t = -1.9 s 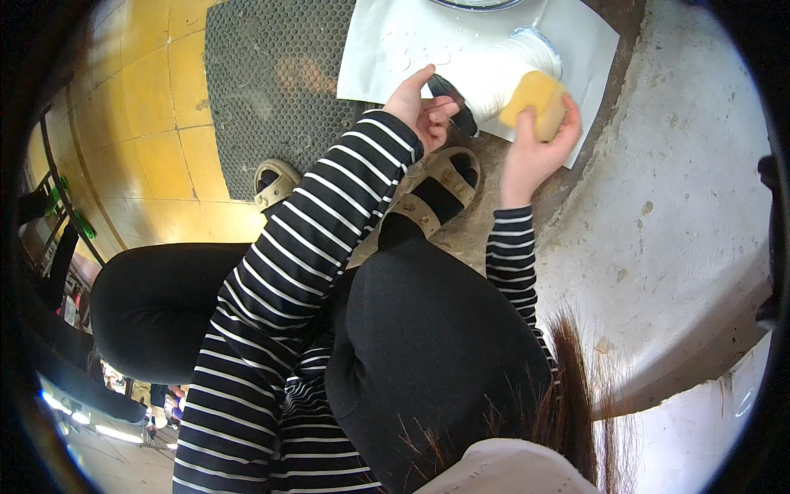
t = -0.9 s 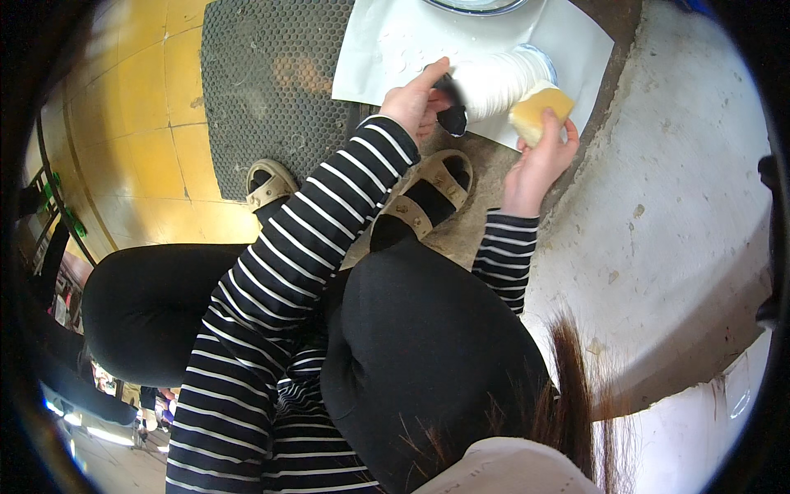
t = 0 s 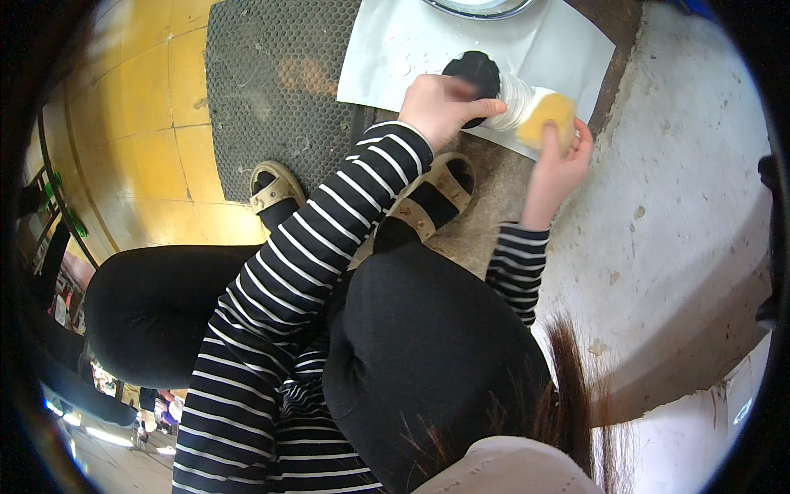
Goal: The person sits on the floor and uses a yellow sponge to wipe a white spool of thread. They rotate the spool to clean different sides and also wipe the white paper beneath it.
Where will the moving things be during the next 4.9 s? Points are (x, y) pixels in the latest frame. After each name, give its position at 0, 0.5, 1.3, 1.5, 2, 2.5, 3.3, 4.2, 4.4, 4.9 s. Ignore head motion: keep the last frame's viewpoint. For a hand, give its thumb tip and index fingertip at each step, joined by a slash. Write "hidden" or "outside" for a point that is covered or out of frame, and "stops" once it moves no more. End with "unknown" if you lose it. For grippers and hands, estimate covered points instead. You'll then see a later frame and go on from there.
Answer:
spool of white thread with black ends: (501, 99) (503, 103) (498, 82) (507, 88) (509, 108) (518, 116) (524, 122) (521, 121) (509, 109) (497, 108)
yellow sponge: (547, 120) (552, 115) (538, 113) (565, 108) (539, 46) (558, 48) (561, 49) (568, 42) (613, 102) (576, 121)
left hand: (501, 110)/(464, 96) (505, 138)/(477, 99) (515, 154)/(496, 94) (517, 143)/(504, 96) (490, 139)/(493, 99) (513, 151)/(501, 114) (502, 153)/(513, 120) (504, 154)/(513, 117) (492, 114)/(472, 84) (477, 81)/(450, 104)
right hand: (548, 122)/(568, 118) (559, 112)/(572, 110) (520, 135)/(573, 111) (544, 121)/(593, 106) (533, 58)/(557, 41) (542, 55)/(582, 42) (544, 73)/(584, 50) (547, 66)/(584, 40) (606, 107)/(623, 107) (571, 126)/(566, 121)

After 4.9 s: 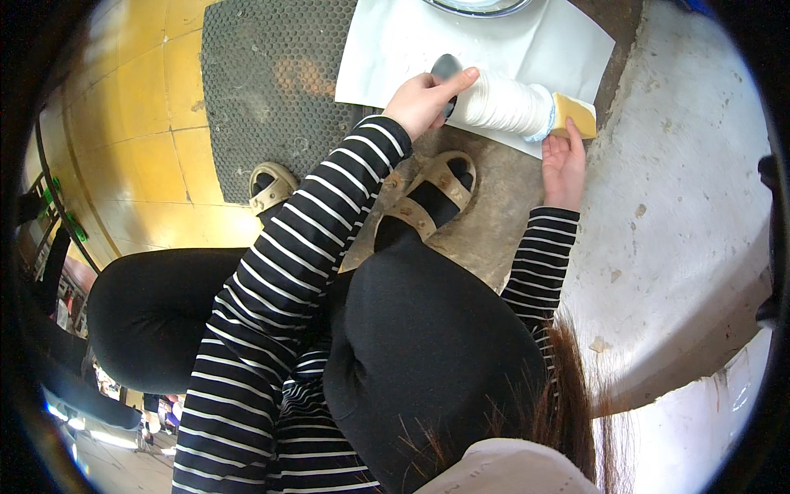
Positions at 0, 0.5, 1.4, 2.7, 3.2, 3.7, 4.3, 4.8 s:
spool of white thread with black ends: (496, 104) (498, 98) (486, 107) (477, 68) (474, 57) (481, 60) (475, 59) (484, 60)
yellow sponge: (574, 116) (599, 113) (630, 107) (594, 103) (611, 122) (566, 104) (546, 95) (538, 91)
left hand: (476, 77)/(450, 101) (452, 55)/(448, 82) (415, 41)/(430, 58) (387, 31)/(411, 48) (393, 33)/(405, 44) (457, 65)/(440, 69) (468, 78)/(439, 68) (454, 57)/(454, 65)
right hand: (569, 120)/(565, 116) (587, 121)/(592, 110) (604, 110)/(633, 99) (585, 113)/(586, 103) (607, 134)/(605, 115) (556, 118)/(599, 108) (537, 102)/(568, 86) (530, 98)/(566, 87)

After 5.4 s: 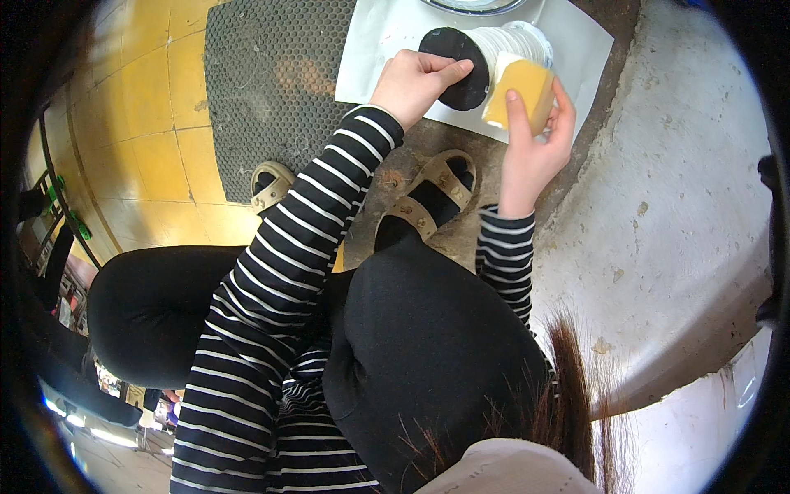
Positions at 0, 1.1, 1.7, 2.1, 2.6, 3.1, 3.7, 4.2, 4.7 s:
spool of white thread with black ends: (484, 62) (494, 76) (477, 70) (473, 66) (463, 71) (455, 76) (455, 85) (484, 100) (485, 99)
yellow sponge: (520, 95) (552, 58) (545, 70) (540, 85) (514, 85) (494, 86) (497, 85) (537, 102) (544, 111)
left hand: (468, 68)/(460, 71) (479, 94)/(460, 89) (460, 64)/(420, 88) (446, 54)/(425, 80) (448, 61)/(435, 76) (464, 94)/(439, 77) (459, 113)/(440, 92) (459, 138)/(443, 96) (452, 129)/(444, 86)
right hand: (511, 93)/(550, 82) (546, 55)/(572, 48) (552, 72)/(574, 65) (535, 86)/(565, 76) (509, 90)/(541, 74) (495, 91)/(523, 73) (493, 88)/(522, 67) (534, 102)/(559, 92) (541, 111)/(564, 100)

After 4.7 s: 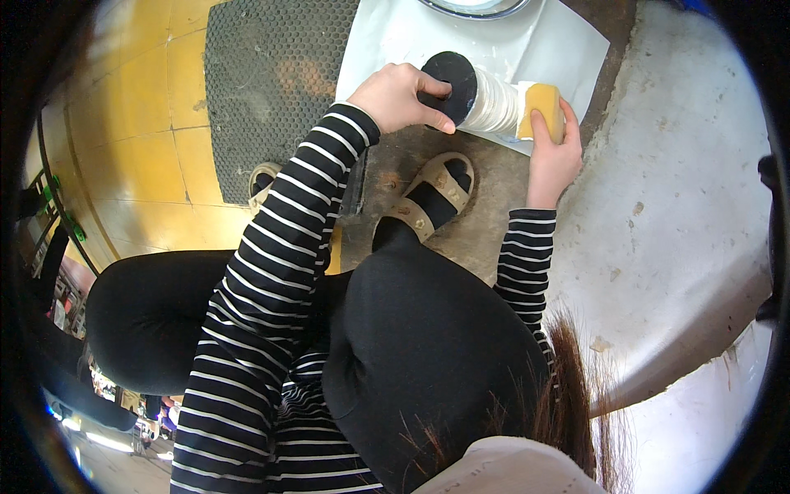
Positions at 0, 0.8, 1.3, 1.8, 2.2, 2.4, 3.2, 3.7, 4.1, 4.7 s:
spool of white thread with black ends: (484, 100) (486, 66) (481, 67) (492, 74) (479, 72) (482, 72) (466, 70) (439, 78) (477, 83) (495, 87)
yellow sponge: (541, 112) (589, 108) (538, 77) (549, 81) (532, 89) (540, 87) (535, 81) (480, 80) (470, 134) (546, 49)
left hand: (452, 130)/(443, 88) (469, 71)/(450, 79) (476, 95)/(442, 68) (488, 108)/(448, 73) (478, 107)/(441, 75) (475, 104)/(442, 75) (436, 98)/(422, 70) (438, 120)/(432, 80) (434, 117)/(427, 76) (479, 122)/(468, 82)
right hand: (538, 112)/(560, 101) (589, 111)/(604, 107) (536, 80)/(559, 70) (541, 79)/(571, 73) (520, 91)/(553, 75) (532, 89)/(562, 80) (526, 85)/(555, 71) (465, 88)/(495, 53) (456, 151)/(483, 121) (527, 60)/(569, 39)

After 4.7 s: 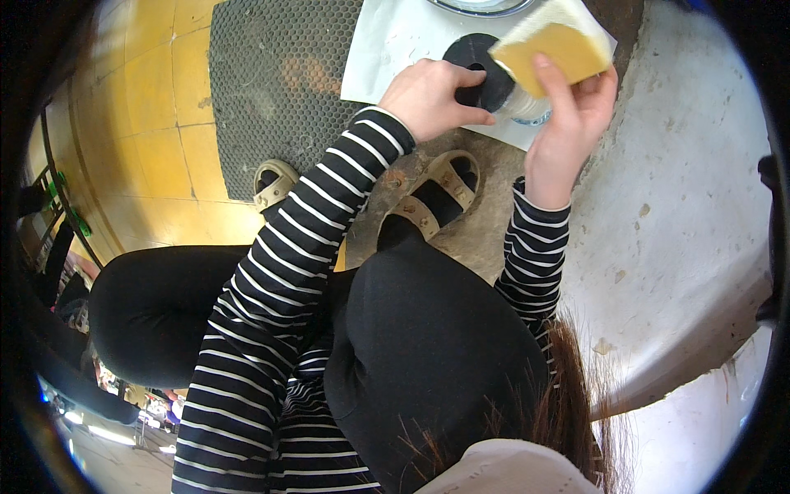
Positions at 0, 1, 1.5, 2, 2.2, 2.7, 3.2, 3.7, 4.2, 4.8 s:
spool of white thread with black ends: (501, 86) (512, 85) (499, 72) (482, 70) (478, 67) (480, 68) (478, 66) (488, 59) outside (476, 3)
yellow sponge: (552, 49) (556, 42) (600, 54) (572, 52) stops
left hand: (485, 122)/(474, 81) (507, 129)/(498, 86) (488, 91)/(452, 57) (448, 48)/(431, 64) (438, 43)/(429, 73) (430, 35)/(430, 71) (425, 33)/(431, 64) (413, 14)/(425, 54) outside outside
right hand: (533, 60)/(576, 39) (544, 60)/(600, 48) (593, 50)/(620, 55) (583, 77)/(564, 81) (569, 76)/(544, 78) (575, 72)/(541, 78) (570, 64)/(538, 71) (597, 58)/(560, 56) outside outside

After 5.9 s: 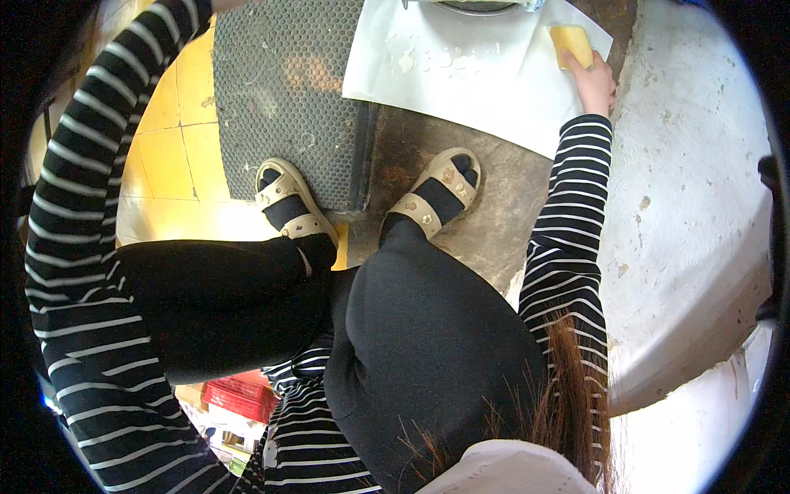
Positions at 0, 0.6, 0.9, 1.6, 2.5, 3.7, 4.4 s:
spool of white thread with black ends: (475, 1) outside outside outside outside outside outside
yellow sponge: (570, 46) outside outside outside outside (605, 37) outside
right hand: (562, 53)/(587, 49) outside (541, 2)/outside (504, 34)/(527, 4) (510, 14)/outside (596, 63)/(622, 64) (530, 21)/(555, 8)

